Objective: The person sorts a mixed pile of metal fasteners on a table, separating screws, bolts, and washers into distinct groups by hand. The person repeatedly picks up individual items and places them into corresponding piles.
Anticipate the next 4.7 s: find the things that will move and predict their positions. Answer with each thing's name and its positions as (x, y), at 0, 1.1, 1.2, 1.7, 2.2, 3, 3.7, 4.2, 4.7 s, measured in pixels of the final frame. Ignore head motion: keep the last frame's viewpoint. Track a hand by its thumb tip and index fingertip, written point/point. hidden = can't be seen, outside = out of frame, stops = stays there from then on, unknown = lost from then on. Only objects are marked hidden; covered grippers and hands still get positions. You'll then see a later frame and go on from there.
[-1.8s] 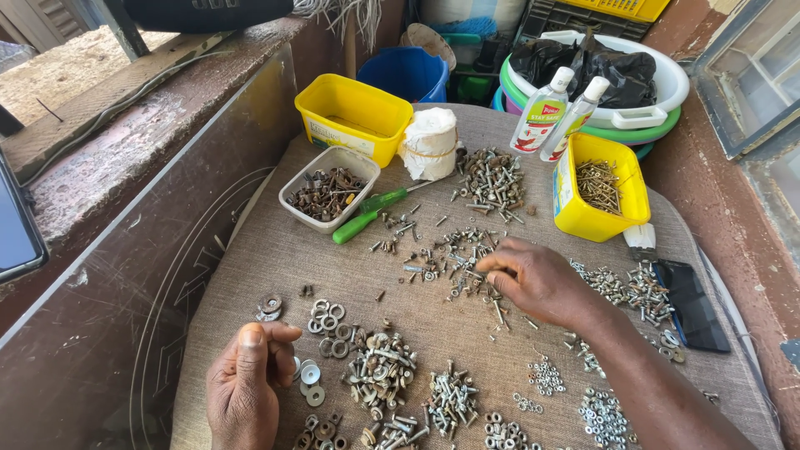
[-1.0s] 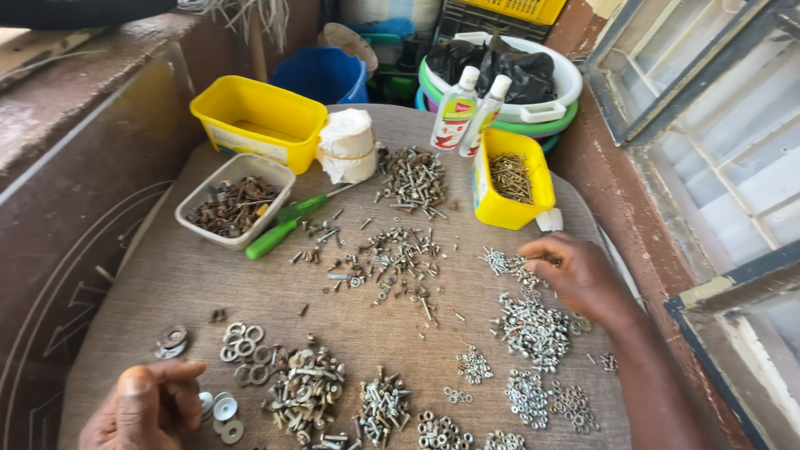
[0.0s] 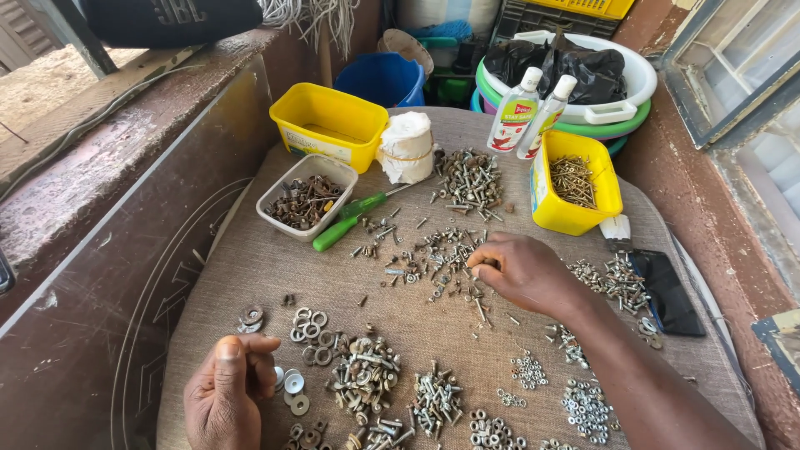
handful of small rusty screws: hidden (514, 270) (517, 274) (508, 276) (528, 284) (563, 299) (503, 303) (506, 298) hidden
left hand: (228, 344)/(276, 347) (230, 338)/(277, 345) (230, 337)/(277, 343) (225, 334)/(268, 339) (223, 342)/(243, 335) (226, 335)/(268, 340) (224, 339)/(268, 346) (224, 340)/(269, 347) (212, 336)/(245, 342)
right hand: (474, 275)/(473, 275) (511, 261)/(494, 260) (511, 266)/(494, 263) (514, 274)/(489, 266) (687, 352)/(673, 345) (540, 306)/(532, 303) (488, 313)/(490, 317) (491, 309)/(493, 314) (497, 310)/(495, 320)

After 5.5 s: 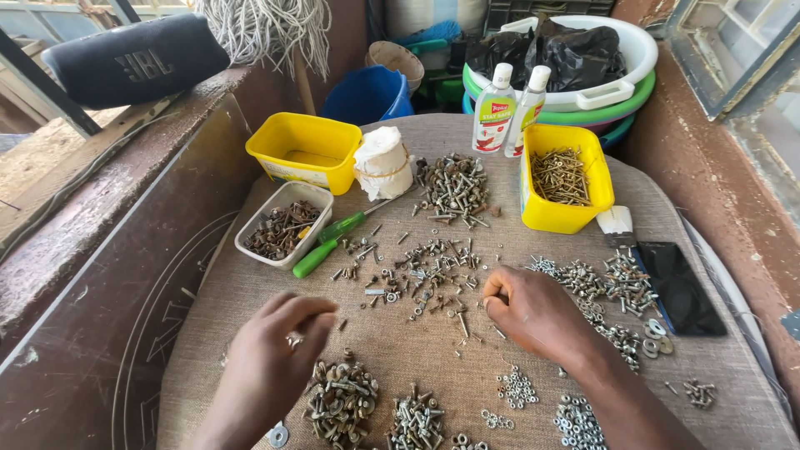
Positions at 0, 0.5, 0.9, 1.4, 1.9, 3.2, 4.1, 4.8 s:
handful of small rusty screws: hidden (481, 302) (516, 274) (528, 268) (532, 264) (527, 265) hidden hidden
left hand: (331, 318)/(336, 313) (379, 307)/(393, 299) (422, 277)/(421, 276) (437, 260)/(443, 263) (419, 258)/(427, 258) (464, 258)/(465, 261) (479, 246)/(481, 250) (569, 272)/(569, 276)
right hand: (495, 301)/(494, 308) (467, 308)/(466, 306) (499, 272)/(499, 270) (503, 258)/(508, 264) (507, 255)/(511, 259) (499, 260)/(506, 260) (536, 251)/(513, 240) (609, 243)/(597, 242)

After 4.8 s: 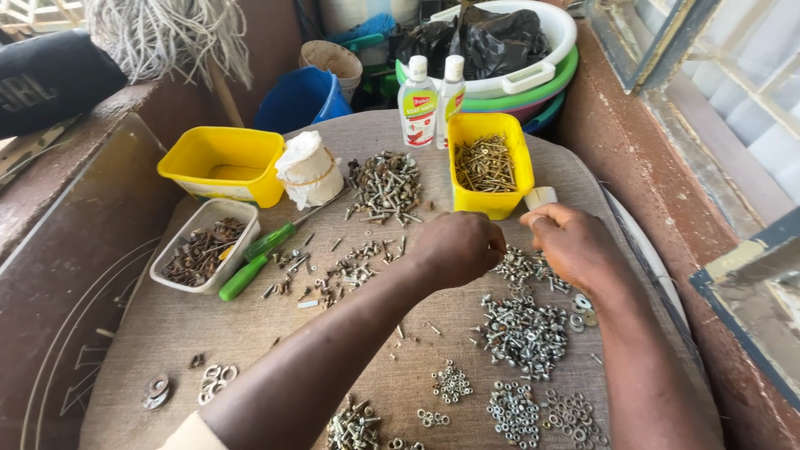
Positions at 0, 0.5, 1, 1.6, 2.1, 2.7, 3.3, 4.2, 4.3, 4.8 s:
handful of small rusty screws: hidden hidden hidden (526, 252) (501, 257) (502, 257) (497, 260) (495, 259) (495, 259) (476, 245)
tiny silver screw: hidden hidden hidden hidden hidden hidden hidden (380, 243) (380, 243) (427, 242)
left hand: (500, 254)/(501, 257) (432, 225)/(437, 226) (408, 246)/(412, 249) (379, 261)/(389, 259) (405, 246)/(419, 251) (337, 243)/(359, 249) (347, 239)/(364, 247) (372, 236)/(381, 246) (374, 236)/(381, 242) (422, 238)/(426, 242)
right hand: (532, 221)/(524, 222) (525, 246)/(502, 242) (500, 282)/(502, 297) (498, 261)/(499, 267) (479, 267)/(480, 271) (479, 268)/(479, 271) (475, 271)/(475, 275) (474, 272)/(472, 268) (475, 272)/(473, 267) (446, 254)/(446, 236)

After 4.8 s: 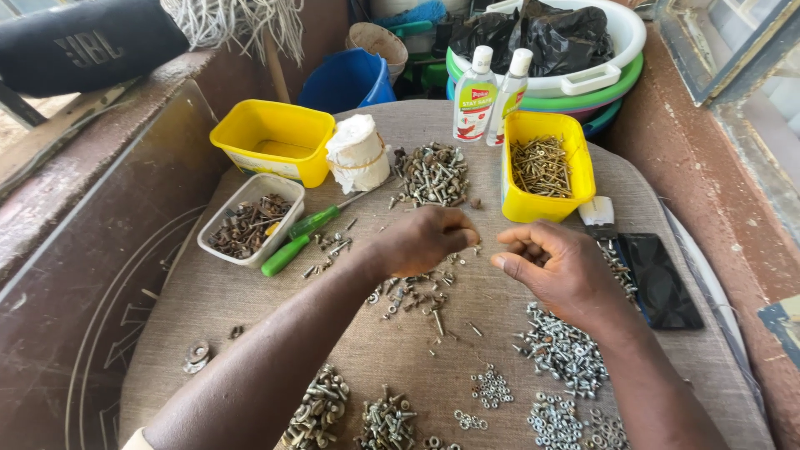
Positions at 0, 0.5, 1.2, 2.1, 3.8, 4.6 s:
handful of small rusty screws: (532, 252) (552, 256) (578, 261) (573, 260) (568, 271) hidden
tiny silver screw: (478, 244) (516, 257) hidden hidden hidden hidden
left hand: (474, 239)/(476, 243) (507, 254)/(515, 262) (408, 213)/(423, 217) (427, 219)/(430, 226) outside outside
right hand: (499, 258)/(500, 239) (534, 285)/(527, 288) (546, 269)/(546, 274) (541, 267)/(538, 267) (536, 275)/(537, 275) (414, 285)/(413, 277)

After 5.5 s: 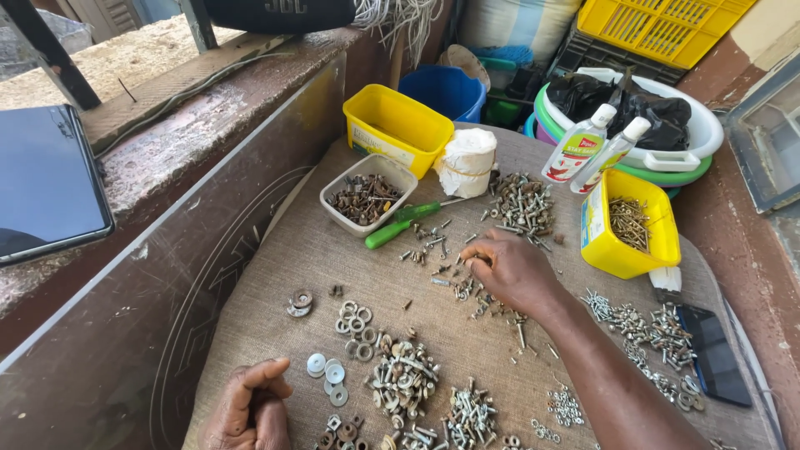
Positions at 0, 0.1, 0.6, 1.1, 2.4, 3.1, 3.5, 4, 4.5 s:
handful of small rusty screws: hidden hidden hidden (477, 264) (534, 275) hidden hidden hidden hidden
left hand: (267, 395)/(285, 363) (262, 394)/(283, 363) (267, 400)/(286, 363) (269, 394)/(293, 362) (280, 385)/(309, 361) (296, 373)/(313, 342) stops
right hand: (470, 263)/(464, 259) (477, 260)/(465, 257) (464, 275)/(460, 269) (459, 270)/(463, 279) (527, 262)/(523, 257) (524, 304)/(517, 303) (524, 293)/(518, 296) (544, 322)/(537, 326) (562, 305)/(543, 305)

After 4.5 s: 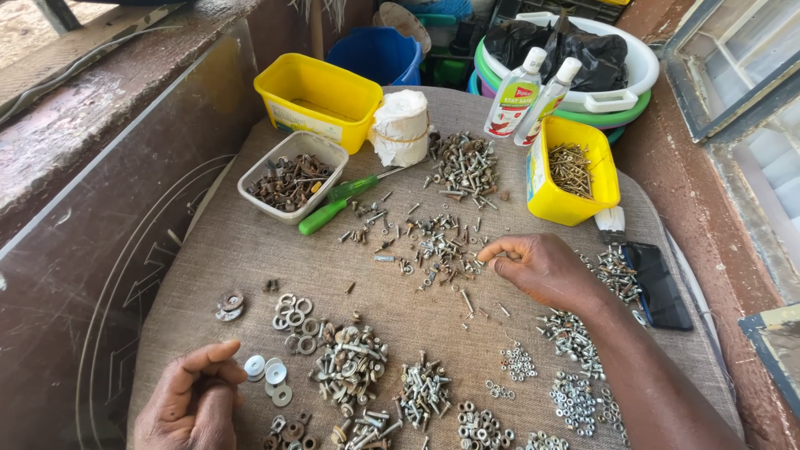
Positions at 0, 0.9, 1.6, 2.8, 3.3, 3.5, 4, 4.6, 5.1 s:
short metal bolt: hidden hidden hidden hidden hidden hidden (421, 234) (423, 233) (357, 339)
left hand: (219, 384)/(234, 347) (217, 385)/(232, 348) (215, 386)/(229, 350) (221, 391)/(238, 357) (222, 390)/(240, 357) (220, 391)/(240, 358) (221, 392)/(241, 360) (231, 386)/(251, 356) (231, 387)/(256, 355)
right hand: (500, 266)/(483, 268) (490, 255)/(474, 260) (486, 266)/(473, 268) (454, 258)/(446, 257) (447, 239)/(440, 240) (434, 245)/(428, 247) (427, 236)/(425, 234) (425, 236)/(425, 231) (366, 340)/(367, 341)

